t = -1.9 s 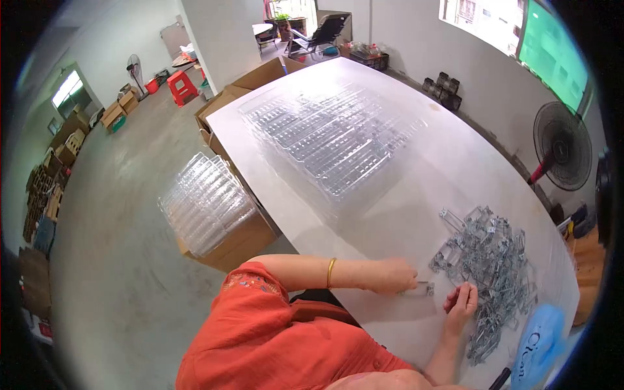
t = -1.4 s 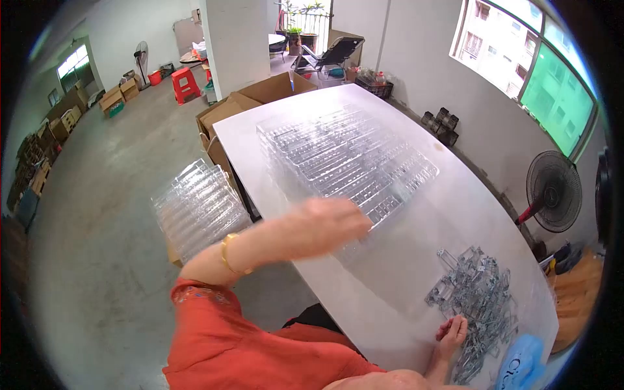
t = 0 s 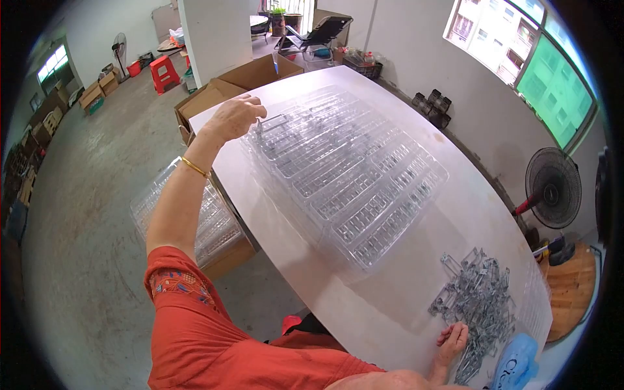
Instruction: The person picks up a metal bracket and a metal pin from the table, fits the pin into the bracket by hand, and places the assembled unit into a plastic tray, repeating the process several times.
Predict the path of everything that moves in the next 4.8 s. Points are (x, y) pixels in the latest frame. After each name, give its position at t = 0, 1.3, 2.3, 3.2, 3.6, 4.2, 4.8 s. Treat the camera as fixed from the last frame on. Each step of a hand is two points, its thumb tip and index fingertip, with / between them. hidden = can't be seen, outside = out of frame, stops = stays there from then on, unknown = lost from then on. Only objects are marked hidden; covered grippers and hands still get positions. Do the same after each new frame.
metal bracket: (451, 265) (459, 269) (436, 313) (441, 314) (443, 316) (437, 320) (441, 314)
left hand: (257, 118)/(261, 118) (452, 270)/(461, 262) (449, 295)/(448, 315) (449, 314)/(446, 319) (445, 322)/(443, 318) (437, 329)/(440, 319) (449, 312)/(444, 318)
right hand: (462, 323)/(454, 328) (457, 329)/(454, 328) (464, 322)/(460, 320) (452, 326)/(450, 327) (457, 324)/(453, 320) (450, 325)/(454, 324) (466, 324)/(463, 323)

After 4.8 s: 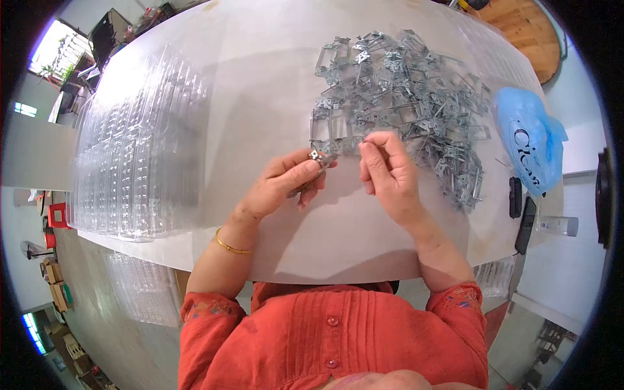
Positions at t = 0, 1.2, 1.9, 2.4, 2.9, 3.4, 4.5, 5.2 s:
metal bracket: (312, 170) (330, 190) (319, 185) (327, 189) (321, 153) (332, 161) (322, 166) (319, 170)
metal pin: (363, 142) (351, 194) (342, 167) (340, 176) (343, 165) (346, 155) (355, 148) (352, 151)
left hand: (316, 160)/(334, 164) (330, 197)/(346, 190) (321, 184)/(337, 167) (331, 200)/(334, 174) (319, 171)/(309, 139) (313, 164)/(318, 151) (311, 158)/(318, 169) (317, 170)/(321, 175)
right hand: (369, 149)/(366, 151) (344, 171)/(341, 180) (356, 169)/(361, 165) (344, 181)/(356, 174) (359, 153)/(360, 157) (360, 157)/(366, 155) (368, 157)/(378, 154) (362, 157)/(371, 161)

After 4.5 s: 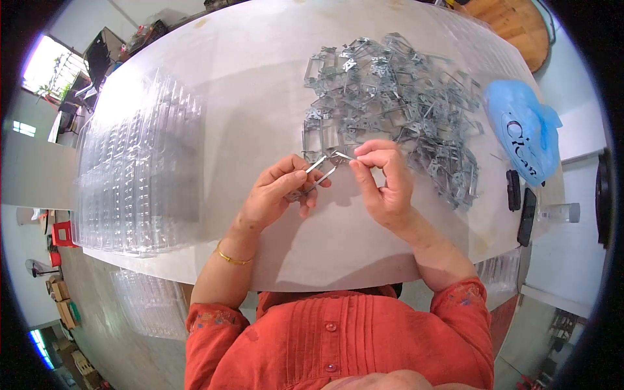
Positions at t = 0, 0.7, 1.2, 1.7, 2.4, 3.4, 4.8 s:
metal bracket: (314, 176) (311, 181) (320, 180) (337, 200) (313, 175) (308, 192) (322, 172)
metal pin: (344, 156) (341, 160) (340, 162) (357, 174) (346, 156) (342, 178) hidden
left hand: (302, 169)/(311, 179) (310, 181)/(314, 185) (316, 190)/(318, 193) (326, 213)/(326, 213) (298, 172)/(304, 180) (286, 187)/(293, 200) (317, 190)/(308, 165)
right hand: (358, 164)/(366, 160) (353, 165)/(361, 168) (350, 161)/(354, 169) (353, 158)/(354, 162) (362, 161)/(369, 156) (347, 184)/(348, 164) (347, 172)/(348, 174)

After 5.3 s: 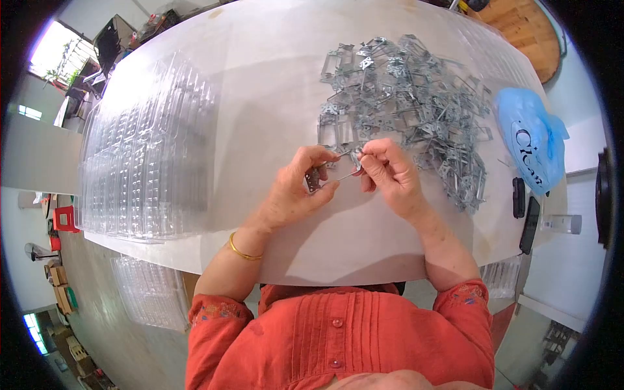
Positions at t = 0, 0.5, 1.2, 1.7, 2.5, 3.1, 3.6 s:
metal bracket: (333, 169) (333, 155) (344, 160) (330, 142) (78, 209) (56, 173) (82, 140)
left hand: (334, 185)/(331, 156) (322, 168)/(321, 156) (325, 171)/(322, 166) (317, 156)/(313, 155) (76, 221)/(78, 223) (55, 182)/(57, 184) (75, 148)/(76, 146)
right hand: (368, 159)/(367, 157) (371, 153)/(369, 152) (377, 150)/(372, 146) (381, 148)/(375, 148) (360, 157)/(359, 162) (365, 153)/(365, 159) (364, 155)/(366, 160)

